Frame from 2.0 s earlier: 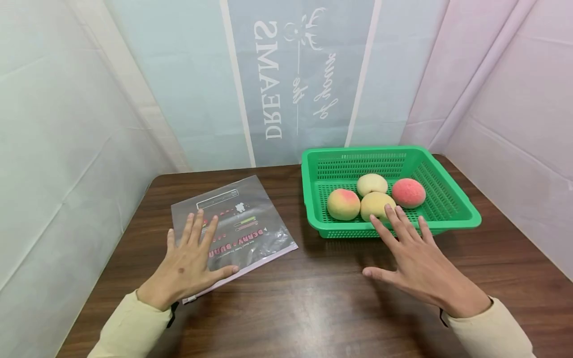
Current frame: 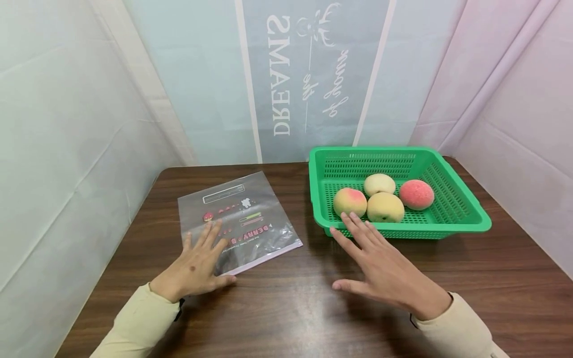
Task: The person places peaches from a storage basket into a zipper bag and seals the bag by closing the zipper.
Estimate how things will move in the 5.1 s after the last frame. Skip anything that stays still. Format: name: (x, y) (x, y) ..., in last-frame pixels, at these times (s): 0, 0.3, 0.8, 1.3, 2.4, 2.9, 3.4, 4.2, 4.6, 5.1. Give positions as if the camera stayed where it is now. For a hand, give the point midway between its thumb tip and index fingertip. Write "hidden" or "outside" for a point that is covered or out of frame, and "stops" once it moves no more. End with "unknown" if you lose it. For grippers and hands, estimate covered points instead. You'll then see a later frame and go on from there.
left hand: (235, 262) (236, 263) (232, 270) (229, 276) (227, 278) (226, 275) (226, 270) (225, 262) (226, 260) (228, 259)
right hand: (337, 259) (332, 264) (324, 270) (317, 275) (312, 277) (307, 277) (301, 281) (287, 282) (283, 279) (277, 280)

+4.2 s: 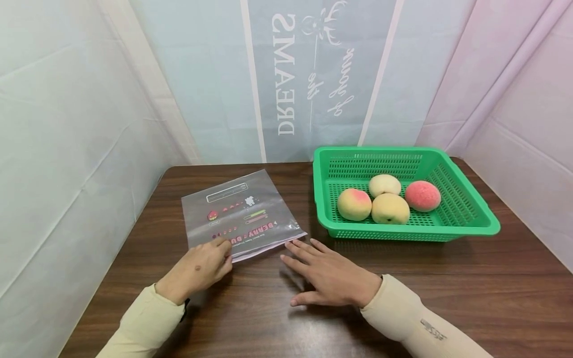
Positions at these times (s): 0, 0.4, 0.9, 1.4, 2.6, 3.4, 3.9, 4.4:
left hand: (227, 261) (228, 259) (231, 258) (232, 257) (229, 252) (225, 244) (224, 240) (219, 237)

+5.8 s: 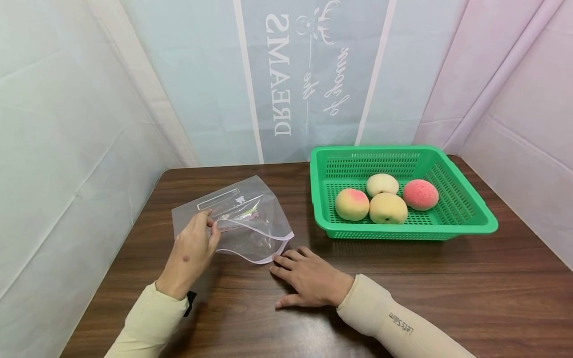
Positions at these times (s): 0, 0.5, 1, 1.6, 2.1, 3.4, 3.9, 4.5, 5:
left hand: (214, 229) (216, 235) (222, 241) (219, 234) (216, 231) (225, 240) (224, 233) stops
right hand: (276, 289) (275, 288) (275, 286) (276, 285) (276, 283) (257, 270) (258, 270) (258, 269) (259, 261)

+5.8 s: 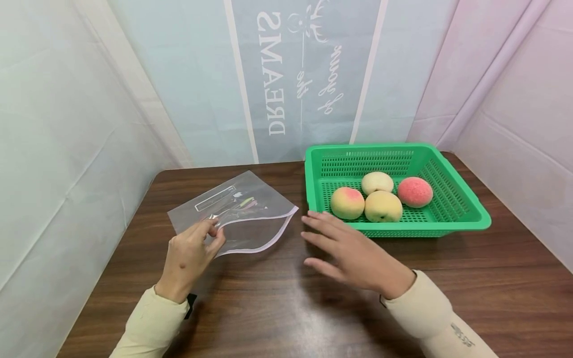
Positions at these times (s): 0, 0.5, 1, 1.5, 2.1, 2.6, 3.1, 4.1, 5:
right hand: (309, 250) (344, 217) (351, 205) (354, 200) (355, 197) (358, 200) (363, 200) (356, 199) (345, 204)

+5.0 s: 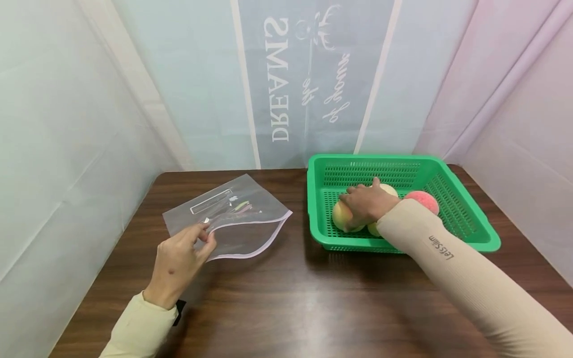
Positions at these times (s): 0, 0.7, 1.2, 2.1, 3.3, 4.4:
yellow peach with pink blush: (348, 215) (349, 215) (347, 214) (346, 200) (326, 201) (282, 234)
right hand: (348, 215) (350, 214) (353, 215) (353, 202) (332, 207) (288, 237)

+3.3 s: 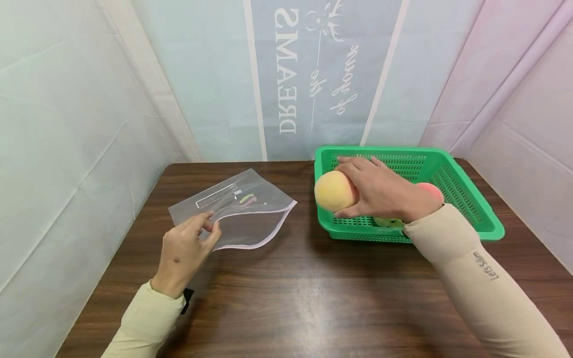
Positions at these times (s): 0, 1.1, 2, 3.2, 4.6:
yellow peach with pink blush: (335, 191) (292, 222) (266, 235) (263, 238) (252, 231)
left hand: (213, 230) (216, 229) (219, 230) (231, 233) (233, 233)
right hand: (340, 197) (297, 225) (271, 239) (267, 242) (267, 242)

